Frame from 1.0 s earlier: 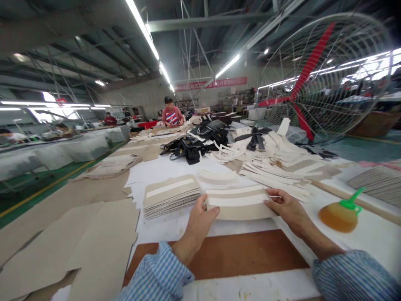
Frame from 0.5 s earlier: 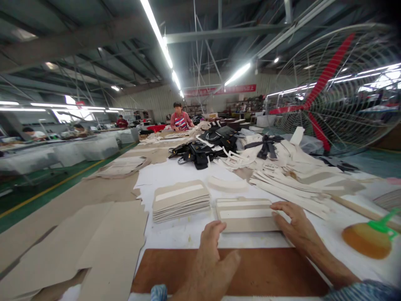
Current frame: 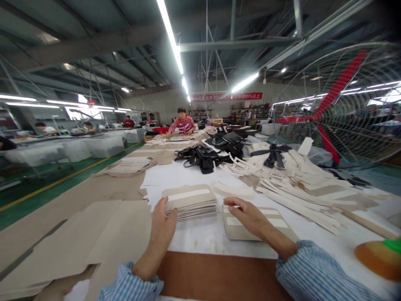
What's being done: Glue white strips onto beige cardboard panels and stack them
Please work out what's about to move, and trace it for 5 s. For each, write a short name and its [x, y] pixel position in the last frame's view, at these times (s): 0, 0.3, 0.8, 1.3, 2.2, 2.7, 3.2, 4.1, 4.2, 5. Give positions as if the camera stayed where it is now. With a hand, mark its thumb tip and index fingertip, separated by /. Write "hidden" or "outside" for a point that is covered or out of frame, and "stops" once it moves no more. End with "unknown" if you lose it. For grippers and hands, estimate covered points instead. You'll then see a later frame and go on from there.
beige cardboard panel with white stripes: [189, 195] [187, 195] [184, 196] [224, 242] outside outside stops
amber glue bottle with green nozzle: [382, 258] [382, 258] [382, 258] [382, 258] [382, 258] [380, 254] [337, 257] [238, 263] [233, 261] [220, 262]
left hand: [175, 208]/[170, 198] [174, 206]/[168, 201] [166, 202]/[162, 201] [178, 265]/[172, 255] outside outside outside outside stops
right hand: [230, 207]/[223, 203] [211, 197]/[212, 197] [207, 185]/[208, 187] [280, 261]/[285, 250] outside [360, 257]/[390, 254] unknown

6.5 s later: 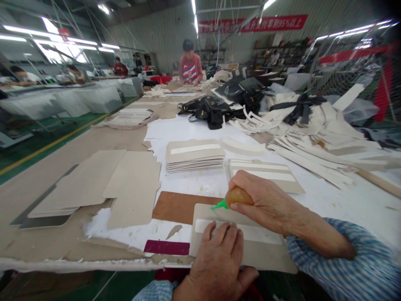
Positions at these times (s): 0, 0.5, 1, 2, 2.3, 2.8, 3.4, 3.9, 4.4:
amber glue bottle with green nozzle: [238, 198] [246, 198] [228, 196] [248, 196] [260, 198] [280, 200] [316, 208] [322, 211] [291, 204]
right hand: [235, 201]/[233, 197] [241, 202]/[239, 196] [226, 201]/[223, 193] [245, 201]/[242, 194] [253, 201]/[252, 195] [270, 203]/[271, 197] [300, 210]/[305, 206] [305, 211]/[310, 208] [278, 206]/[281, 201]

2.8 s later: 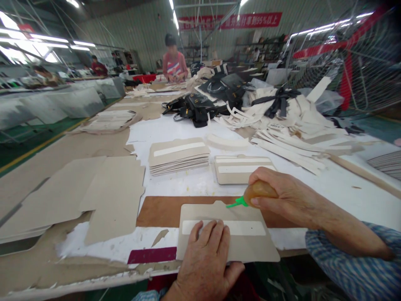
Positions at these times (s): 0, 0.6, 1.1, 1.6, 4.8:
amber glue bottle with green nozzle: [259, 194] [291, 198] [296, 199] [270, 196] [349, 188]
right hand: [252, 197]/[253, 191] [280, 201]/[284, 196] [284, 201]/[288, 198] [260, 199]/[263, 194] [297, 153]/[299, 153]

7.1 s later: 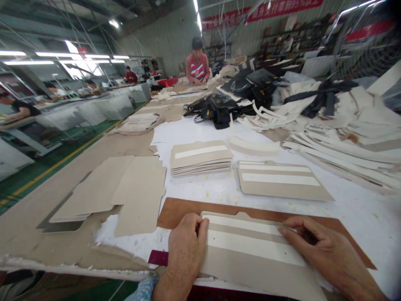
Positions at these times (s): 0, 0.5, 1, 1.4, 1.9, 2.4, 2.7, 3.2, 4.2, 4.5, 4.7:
beige cardboard panel with white stripes: [256, 251] [256, 251] [256, 251] [256, 251] [256, 251] [256, 251] [256, 251] [256, 251] [252, 250] [247, 250] [247, 246]
left hand: [201, 220]/[202, 229] [203, 221]/[208, 224] [206, 220]/[207, 220] [207, 221]/[205, 217] [207, 220]/[205, 216] [206, 221]/[204, 215] [201, 223]/[201, 212] [237, 242]/[231, 223] [203, 252]/[199, 227] [194, 246]/[192, 222] unknown
right hand: [281, 228]/[284, 231] [281, 230]/[285, 232] [291, 230]/[290, 228] [289, 225]/[289, 223] [288, 226]/[293, 233] [288, 226]/[290, 234] [333, 214]/[328, 221] [273, 235]/[264, 229] [307, 272]/[296, 248] [290, 261]/[295, 237] [301, 262]/[297, 232]

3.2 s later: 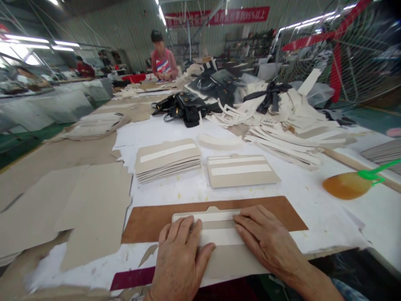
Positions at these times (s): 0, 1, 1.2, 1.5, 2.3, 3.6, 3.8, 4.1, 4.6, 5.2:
beige cardboard panel with white stripes: [218, 241] [220, 244] [214, 245] [215, 241] [238, 171] [240, 167] stops
beige cardboard panel with white stripes: [167, 153] [167, 153] [167, 153] [167, 153] [167, 153] [167, 153] [167, 153] [166, 155] [165, 154] [221, 226]
narrow white strip: [214, 217] [217, 219] [212, 219] [212, 219] [237, 161] [242, 158] stops
left hand: [208, 240]/[203, 222] [176, 260]/[170, 234] [167, 256]/[162, 231] unknown
right hand: [239, 224]/[232, 221] [267, 249]/[258, 231] [255, 243]/[256, 221] [262, 242]/[257, 216] [260, 184]/[258, 167] [216, 167]/[212, 165] [199, 156]/[201, 159] [193, 157]/[197, 159] [191, 147]/[193, 150] [267, 227]/[259, 200]

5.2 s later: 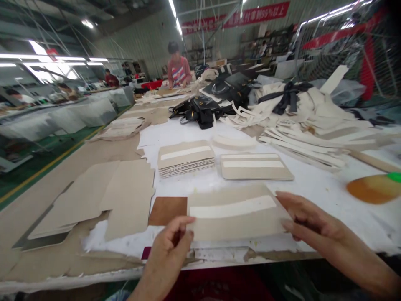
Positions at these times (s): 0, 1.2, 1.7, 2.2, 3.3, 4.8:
beige cardboard panel with white stripes: [234, 213] [235, 224] [236, 229] stops
amber glue bottle with green nozzle: [375, 188] [375, 188] [359, 192] [343, 196] [227, 197] [215, 192]
left hand: [191, 231]/[194, 221] [246, 257]/[237, 225] [260, 268]/[246, 222] [261, 269]/[246, 223] [269, 265]/[251, 223] [275, 270]/[250, 226]
right hand: [279, 219]/[271, 196] outside unknown

